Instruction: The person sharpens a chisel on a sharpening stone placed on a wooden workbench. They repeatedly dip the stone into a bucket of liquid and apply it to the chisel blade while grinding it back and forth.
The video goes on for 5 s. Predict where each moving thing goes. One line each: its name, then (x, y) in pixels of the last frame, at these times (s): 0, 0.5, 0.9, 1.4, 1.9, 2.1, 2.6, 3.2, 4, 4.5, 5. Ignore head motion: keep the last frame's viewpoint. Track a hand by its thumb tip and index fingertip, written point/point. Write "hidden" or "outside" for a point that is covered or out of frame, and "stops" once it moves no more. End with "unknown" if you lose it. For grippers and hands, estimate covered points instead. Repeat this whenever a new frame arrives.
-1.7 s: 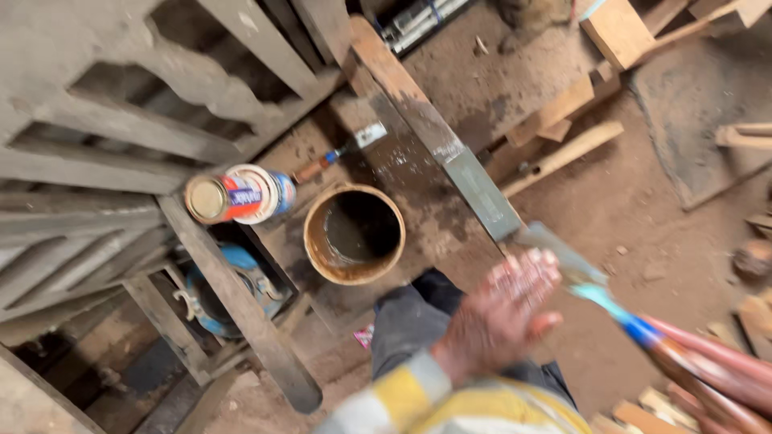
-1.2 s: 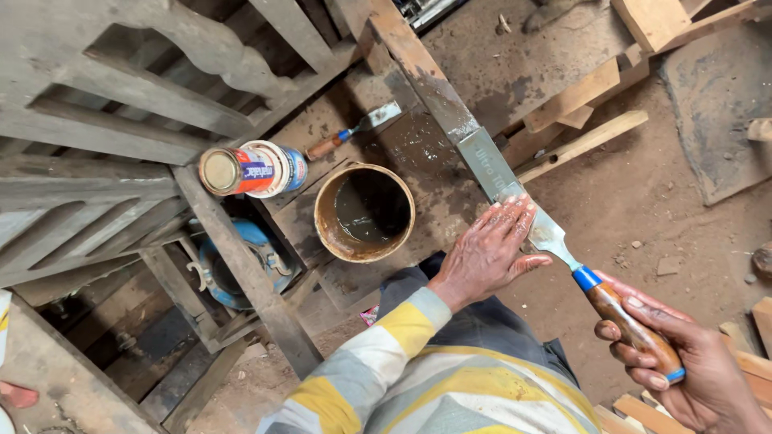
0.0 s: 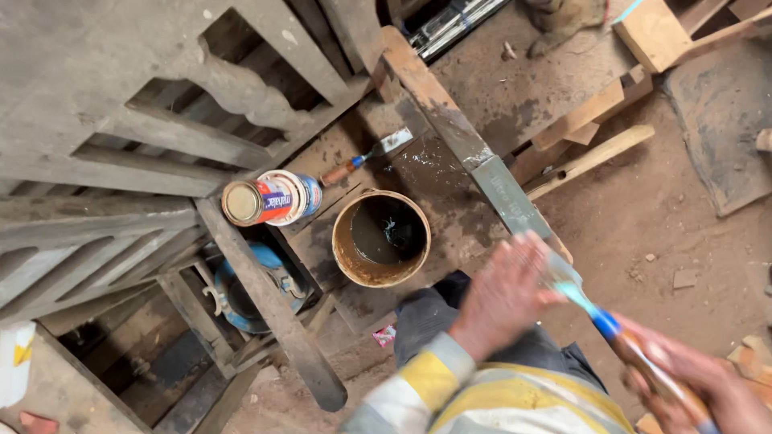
wide chisel with wooden handle and blue collar: (604, 323) (605, 326) (605, 311) (622, 309) (632, 311) (581, 221) (583, 223) (590, 248) (555, 245) (548, 252) (540, 246)
left hand: (562, 298)/(540, 244) (561, 295)/(539, 243) (565, 287)/(539, 235) (580, 283)/(554, 232) (577, 266)/(556, 219) (546, 206)/(528, 162) (556, 213)/(535, 168) (549, 239)/(529, 208) (522, 235)/(509, 200) (514, 235)/(491, 189) (508, 232)/(485, 190)
right hand: (639, 333)/(602, 316) (647, 340)/(613, 318) (657, 331)/(616, 310) (669, 332)/(631, 311) (672, 314)/(628, 290) (638, 245)/(603, 241) (639, 246)/(602, 236) (641, 268)/(609, 262) (603, 261)/(568, 253) (590, 267)/(556, 258) (591, 268)/(559, 260)

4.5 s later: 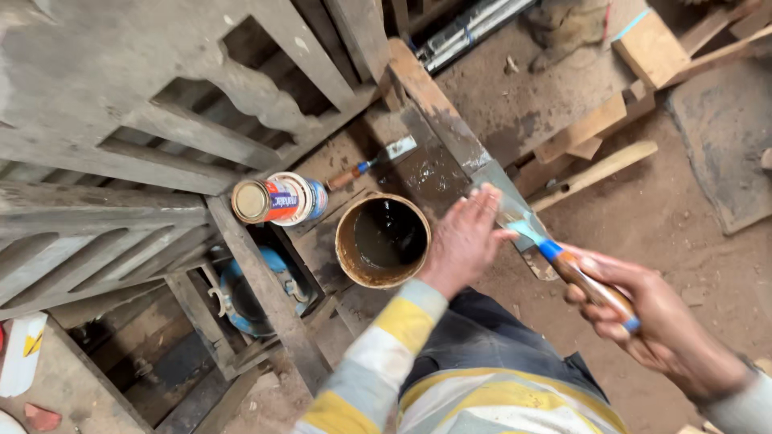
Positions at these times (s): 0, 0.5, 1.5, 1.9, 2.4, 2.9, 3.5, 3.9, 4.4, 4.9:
wide chisel with wooden handle and blue collar: (549, 250) (541, 244) (547, 239) (574, 248) (563, 233) (594, 258) (605, 250) (592, 243) (570, 269) (577, 287)
left hand: (515, 232)/(493, 187) (509, 230)/(487, 189) (518, 225)/(493, 182) (540, 239)/(520, 199) (529, 218)/(525, 201) (515, 245)/(502, 192) (520, 248)/(522, 201) (520, 246)/(510, 202) (495, 201)/(501, 187) (516, 224)/(521, 203)
right hand: (590, 264)/(557, 256) (591, 266)/(560, 259) (593, 260)/(560, 251) (626, 274)/(592, 268) (609, 250)/(575, 240) (619, 295)/(608, 264) (574, 253)/(557, 224) (579, 252)/(551, 225) (570, 245)/(539, 239) (578, 262)/(543, 257)

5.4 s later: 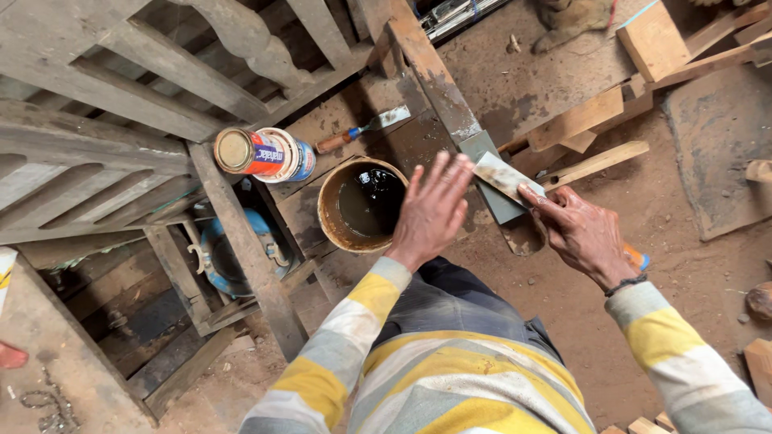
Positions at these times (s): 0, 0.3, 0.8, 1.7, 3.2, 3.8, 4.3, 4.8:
wide chisel with wooden handle and blue collar: (560, 211) (561, 210) (539, 150) (577, 216) (579, 267) (570, 281) (568, 265) (568, 242)
left hand: (466, 199)/(470, 160) (467, 211)/(479, 168) (462, 153)/(456, 106) (476, 217)/(484, 170) (524, 251)/(529, 235) (527, 256)/(509, 214) (515, 242)/(513, 216) (516, 221)/(502, 182)
right hand: (539, 214)/(522, 188) (533, 210)/(519, 185) (525, 177)/(503, 142) (557, 230)/(533, 195) (556, 247)/(530, 221) (540, 241)/(517, 222) (541, 232)/(517, 212) (548, 209)/(524, 201)

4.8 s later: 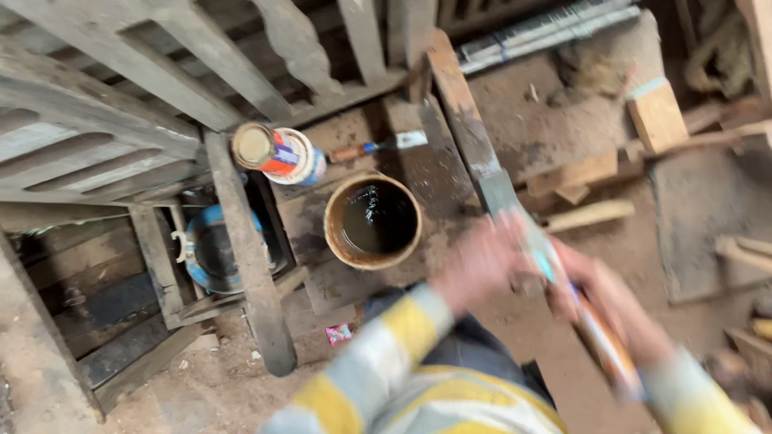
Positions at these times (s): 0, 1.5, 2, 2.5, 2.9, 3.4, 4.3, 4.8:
wide chisel with wooden handle and blue collar: (572, 295) (584, 310) (500, 178) (430, 254) (401, 261) (403, 258) (408, 269) (417, 272)
left hand: (525, 267)/(515, 227) (506, 296)/(516, 251) (437, 120)/(409, 96) (365, 207)/(347, 166) (337, 220)/(321, 191) (344, 211)/(324, 196) (325, 243)/(342, 234) (353, 232)/(363, 205)
right hand: (558, 261)/(532, 249) (571, 320)/(543, 278) (490, 172)/(481, 134) (417, 240)/(398, 225) (391, 246)/(372, 234) (393, 239)/(379, 235) (418, 249)/(414, 264) (424, 249)/(427, 268)

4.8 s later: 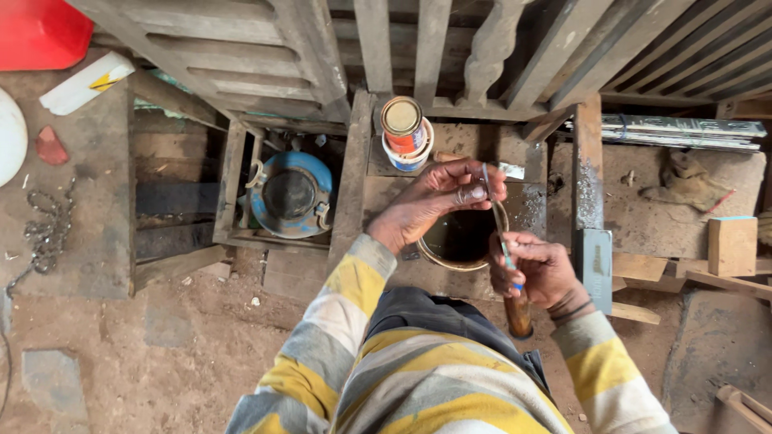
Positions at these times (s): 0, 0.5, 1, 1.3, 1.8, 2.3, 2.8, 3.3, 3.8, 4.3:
wide chisel with wooden handle and blue collar: (508, 257) (515, 262) (453, 231) (423, 212) (436, 251) (450, 244) (405, 223) (359, 157) (358, 147) (372, 152)
left hand: (482, 193)/(499, 177) (489, 167)/(501, 192) (459, 180)/(458, 181) (424, 172)/(428, 180) (444, 225)/(442, 226) (457, 228)/(463, 229) (416, 228)/(417, 217) (378, 157)/(359, 126) (374, 139)/(347, 124) (395, 146)/(368, 119)
right hand: (514, 243)/(507, 261) (520, 251)/(512, 269) (464, 222)/(450, 220) (473, 209)/(461, 206) (479, 204)/(471, 203) (482, 230)/(470, 217) (497, 222)/(487, 221) (488, 210)/(480, 209) (486, 198)/(479, 196) (487, 157)/(482, 158)

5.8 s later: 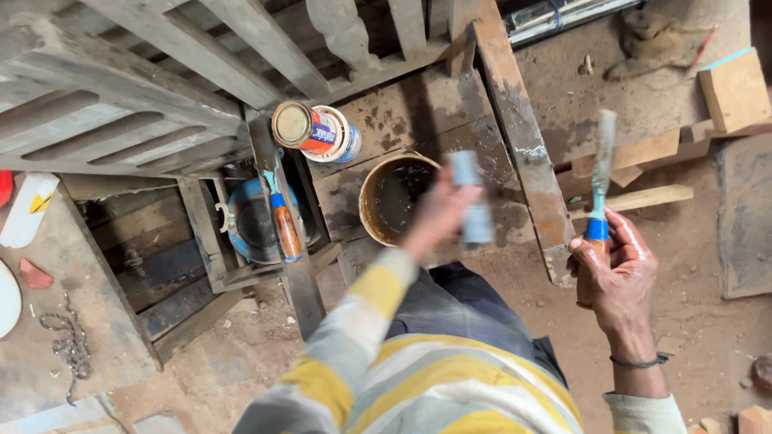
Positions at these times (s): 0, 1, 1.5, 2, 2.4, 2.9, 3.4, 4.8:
smaller chisel with wooden handle and blue collar: (598, 217) (611, 251) (608, 268) (617, 272) (619, 272) (620, 275) (600, 286) (614, 249)
gray rectangular sharpening stone: (470, 198) (403, 201) (513, 202) (531, 206) (528, 206) (535, 207) (556, 204) (556, 204)
left hand: (477, 191)/(468, 175) (411, 188)/(394, 174) (550, 189)/(517, 168) (562, 193)/(494, 170) (561, 186)/(501, 174) (548, 169)/(497, 149) (574, 204)/(573, 203) (531, 247)/(575, 215)
right hand: (573, 244)/(595, 210) (584, 279)/(609, 249) (588, 292)/(612, 260) (595, 296)/(621, 265) (595, 296)/(622, 265) (598, 301)/(625, 270) (583, 317)/(606, 276) (610, 267)/(597, 235)

